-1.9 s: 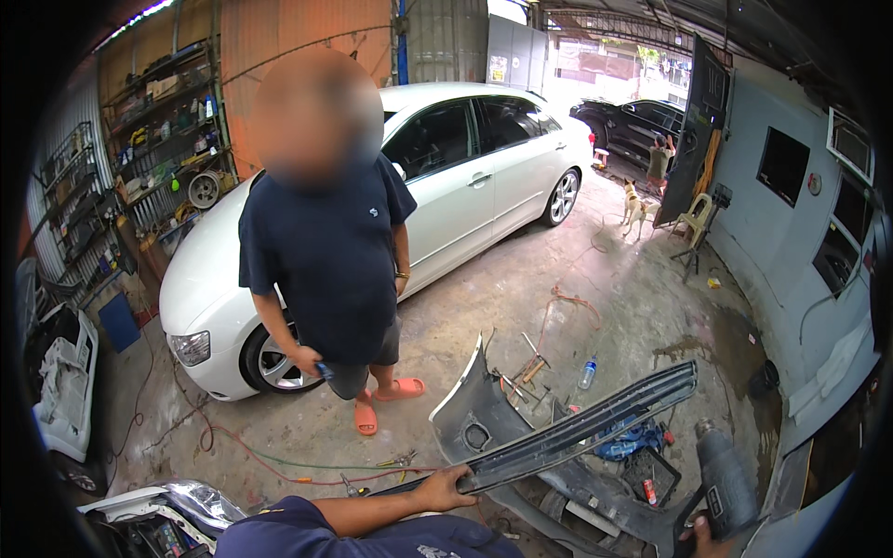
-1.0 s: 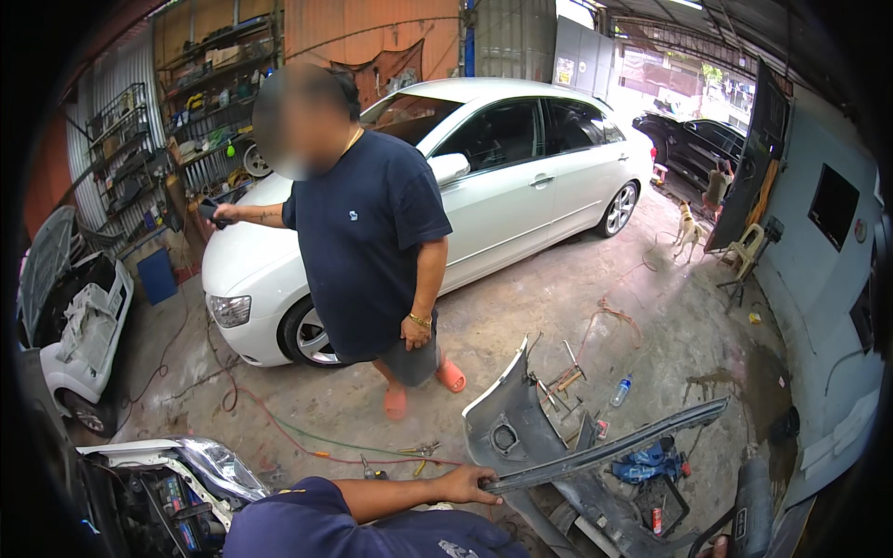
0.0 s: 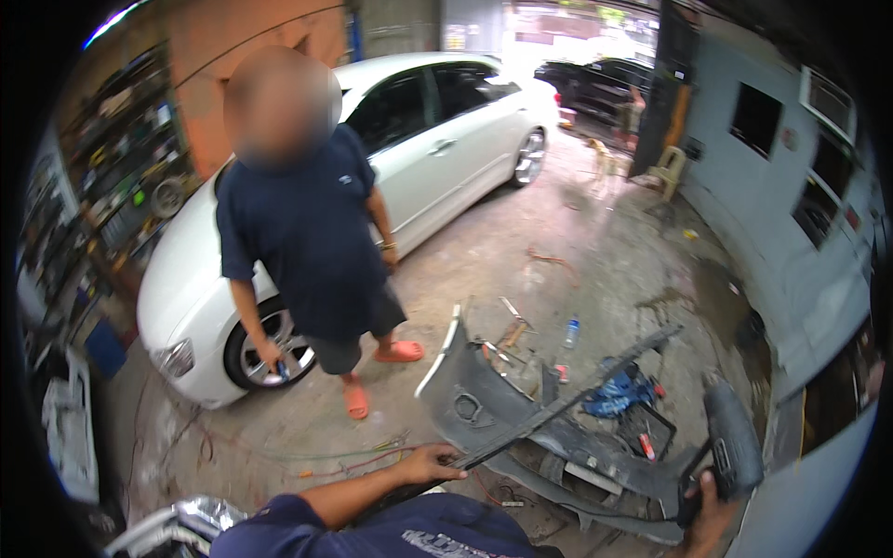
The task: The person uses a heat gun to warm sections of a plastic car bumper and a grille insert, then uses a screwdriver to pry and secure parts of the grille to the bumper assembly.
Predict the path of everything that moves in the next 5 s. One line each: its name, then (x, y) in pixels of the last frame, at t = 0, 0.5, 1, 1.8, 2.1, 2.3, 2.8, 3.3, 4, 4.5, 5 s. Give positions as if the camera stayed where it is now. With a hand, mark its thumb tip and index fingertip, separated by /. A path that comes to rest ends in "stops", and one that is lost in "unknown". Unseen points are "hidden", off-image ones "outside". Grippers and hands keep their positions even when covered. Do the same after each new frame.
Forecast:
black plastic grille insert: (537, 420) (550, 405) (560, 395) (556, 391) (559, 391) (560, 388) (560, 387) (561, 387) (562, 393) (560, 404) (563, 418)
grey heat gun: (731, 439) (713, 454) (721, 446) (699, 447) (707, 446) (710, 443) (721, 439) (708, 439) (726, 445) (715, 463) (699, 469)
left hand: (466, 473)/(461, 460) (445, 470)/(448, 465) (439, 467)/(445, 463) (430, 463)/(440, 460) (430, 462)/(440, 460) (429, 460)/(440, 457) (428, 457)/(437, 455) (428, 457)/(436, 455) (429, 457)/(435, 458) (437, 460)/(439, 460) (441, 466)/(443, 466)
right hand: (705, 478)/(715, 470) (689, 482)/(706, 467) (695, 478)/(709, 465) (680, 484)/(700, 465) (680, 482)/(704, 463) (680, 480)/(705, 461) (687, 473)/(708, 456) (684, 476)/(708, 455) (692, 474)/(714, 461) (687, 495)/(709, 483) (683, 498)/(704, 483)

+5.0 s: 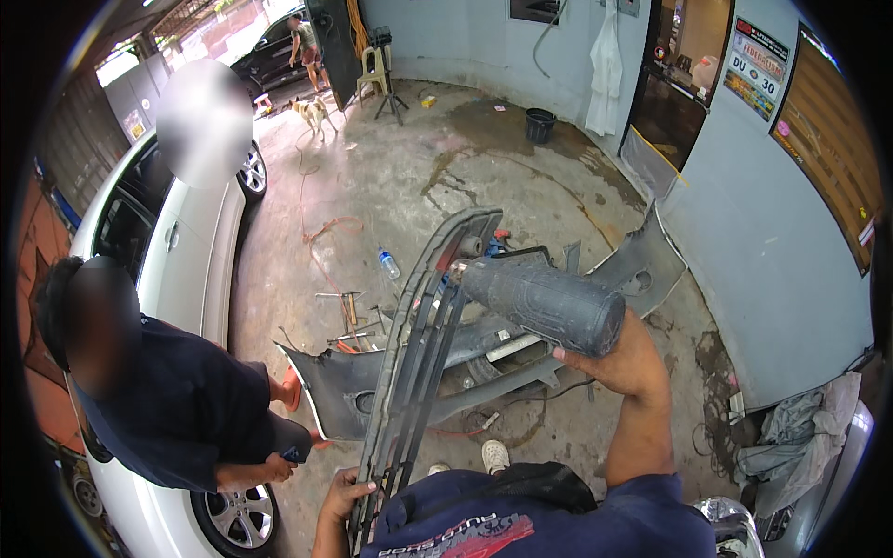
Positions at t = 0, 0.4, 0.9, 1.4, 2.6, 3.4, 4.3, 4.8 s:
black plastic grille insert: (412, 356) (417, 365) (425, 393) (425, 392) (420, 354) (444, 392) (447, 364) (444, 362)
grey heat gun: (544, 304) (543, 298) (577, 271) (582, 282) (576, 289) (608, 294) (616, 293) (601, 313)
left hand: (372, 484)/(377, 480) (378, 487)/(381, 483) (387, 488)/(391, 483) (388, 487)/(391, 483) (369, 473)/(374, 470) (403, 470)/(405, 473) (400, 472)/(404, 470) (388, 479)/(393, 477)
right hand: (556, 344)/(569, 307) (556, 338)/(572, 301) (581, 324)/(589, 298) (588, 328)/(597, 318) (582, 333)/(592, 306) (610, 333)/(620, 319) (608, 339)/(616, 324) (607, 346)/(612, 331)

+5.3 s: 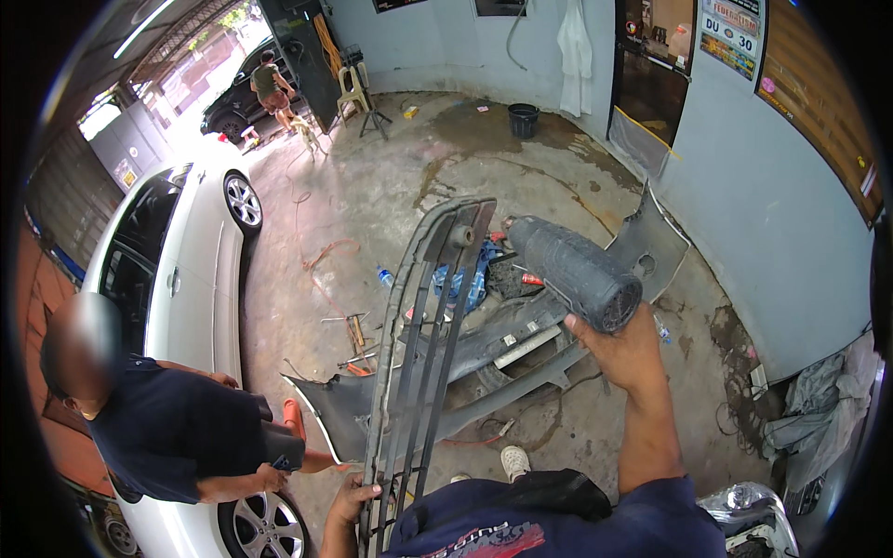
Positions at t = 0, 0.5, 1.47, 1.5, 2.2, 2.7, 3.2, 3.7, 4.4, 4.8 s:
black plastic grille insert: (414, 356) (398, 334) (400, 327) (397, 324) (362, 295) (367, 286) (312, 253) (313, 232) (404, 204) (473, 256)
grey heat gun: (575, 272) (528, 349) (514, 415) (508, 425) (509, 431) (545, 397) (562, 444) (562, 421) (645, 340) (690, 294)
left hand: (377, 489)/(386, 481) (355, 439)/(372, 437) (369, 385)/(374, 392) (367, 381)/(373, 388) (341, 321)/(362, 329) (329, 264)/(337, 277) (348, 237)/(367, 210) (434, 259)/(456, 236) (488, 314)/(499, 302) (476, 343)/(477, 340)
right hand: (569, 332)/(581, 303) (544, 395)/(547, 359) (546, 441)/(538, 401) (544, 445)/(535, 407) (548, 455)/(534, 416) (563, 441)/(561, 402) (590, 473)/(578, 431) (589, 456)/(586, 413) (636, 417)/(652, 371) (669, 374)/(696, 330)

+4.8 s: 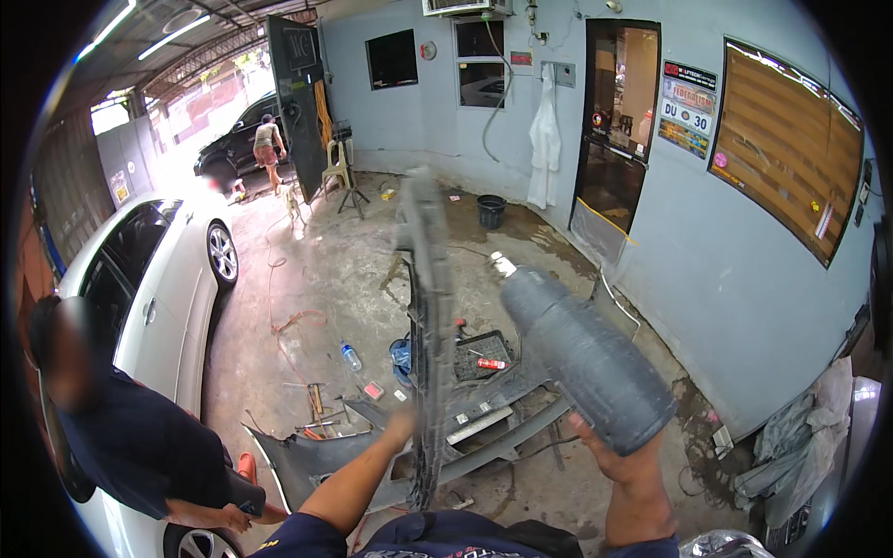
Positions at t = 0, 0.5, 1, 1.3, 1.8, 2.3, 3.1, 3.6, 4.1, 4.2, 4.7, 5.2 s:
black plastic grille insert: (427, 335) (449, 353) (447, 356) (452, 361) (441, 376) (389, 441) (356, 452) (299, 477) (239, 403) (221, 413) (153, 425) (176, 481)
grey heat gun: (583, 356) (597, 315) (568, 333) (576, 332) (597, 371) (574, 384) (537, 377) (560, 486) (537, 498) (532, 500) (507, 511) (488, 556)
left hand: (425, 411)/(427, 409) (405, 431)/(406, 425) (408, 441)/(406, 437) (416, 446)/(413, 443) (410, 464)/(410, 450) (369, 495)/(366, 474) (335, 511)/(331, 487) (301, 517)/(290, 506) (289, 555)/(257, 442) outside/(243, 444) (179, 523)/(161, 455) (179, 502)/(178, 502)
right hand: (569, 419)/(589, 383) (577, 372)/(598, 348) (549, 394)/(570, 367) (558, 390)/(579, 366) (587, 408)/(600, 387) (579, 417)/(584, 399) (544, 407)/(548, 390) (562, 497)/(574, 494) (567, 512)/(573, 512) (559, 504)/(563, 503) (511, 527)/(523, 522) outside

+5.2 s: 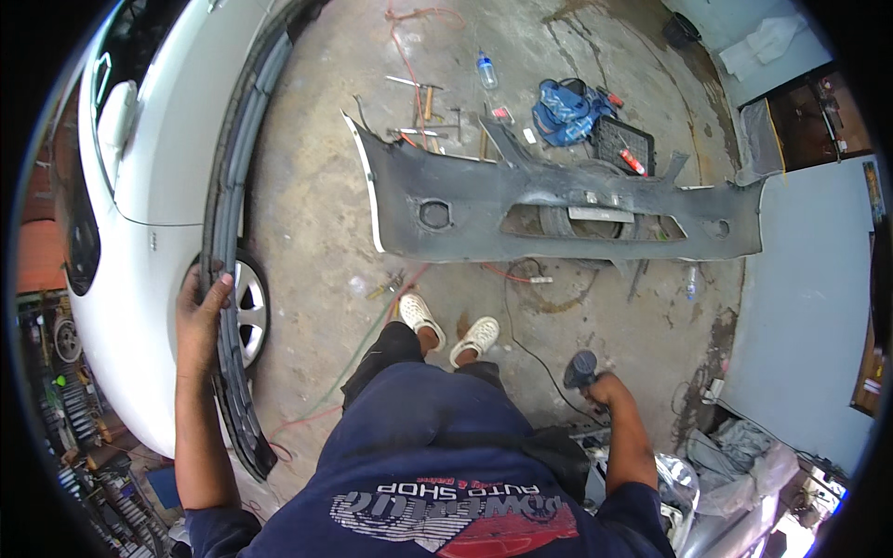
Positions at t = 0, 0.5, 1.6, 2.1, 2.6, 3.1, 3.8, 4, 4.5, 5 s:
black plastic grille insert: (226, 230) (229, 132) (472, 13) (375, 32) (418, 66) (422, 97) stops
grey heat gun: (580, 371) (547, 393) (347, 317) (329, 207) (378, 202) (378, 205) (379, 211) (381, 208) (369, 189) (371, 184)
left hand: (228, 277)/(224, 272) (217, 149)/(227, 155) (343, 2)/(337, 3) outside (410, 37)/(412, 32) (405, 86)/(416, 85) (423, 100)/(439, 101) (416, 100)/(433, 108) (420, 115)/(421, 110) (419, 133)/(422, 134)
right hand: (583, 394)/(591, 396) (542, 414)/(549, 421) (316, 332)/(337, 337) (310, 219)/(329, 222) (362, 210)/(377, 214) (358, 200)/(370, 206) (364, 199)/(377, 215) (372, 196)/(386, 218) (350, 180)/(372, 191) (354, 171)/(364, 182)

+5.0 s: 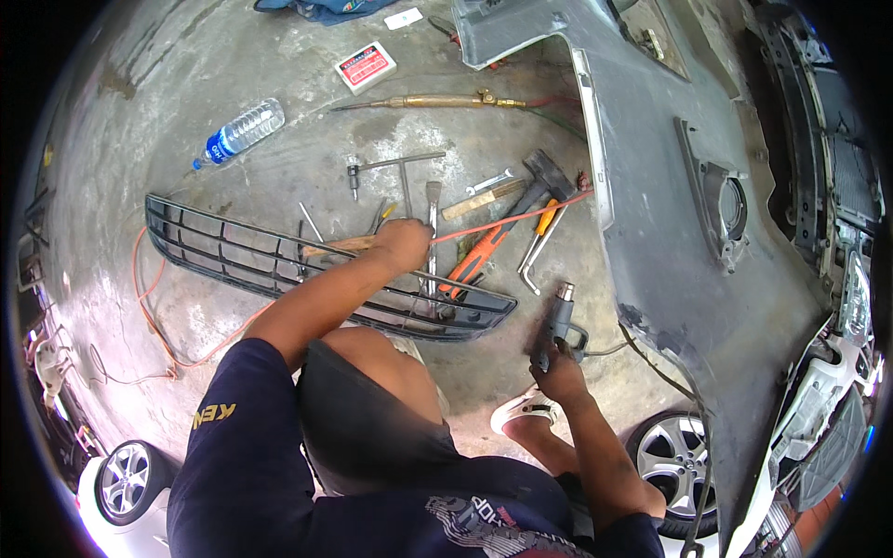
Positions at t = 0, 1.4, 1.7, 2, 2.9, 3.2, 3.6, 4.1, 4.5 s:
black plastic grille insert: (318, 275) (318, 275) (329, 281) (350, 264) (354, 269) (351, 269) (336, 263) (262, 260) (275, 260)
small metal screwdriver: hidden (502, 300) (500, 344) (502, 331) (495, 314) (493, 310) (504, 307) (481, 323) (430, 312)
left hand: (423, 252)/(419, 245) (493, 291)/(485, 272) (462, 303)/(463, 285) (490, 285)/(493, 254) (485, 289)/(490, 263) (479, 290)/(483, 270) (498, 292)/(488, 271) (374, 267)/(339, 245) (391, 264)/(344, 225)
right hand: (533, 368)/(545, 342) (504, 327)/(503, 314) (508, 353)/(505, 344) (508, 342)/(504, 328) (497, 323)/(497, 314) (498, 316)/(497, 309) (506, 312)/(504, 307) (491, 342)/(491, 315) (442, 349)/(433, 312)

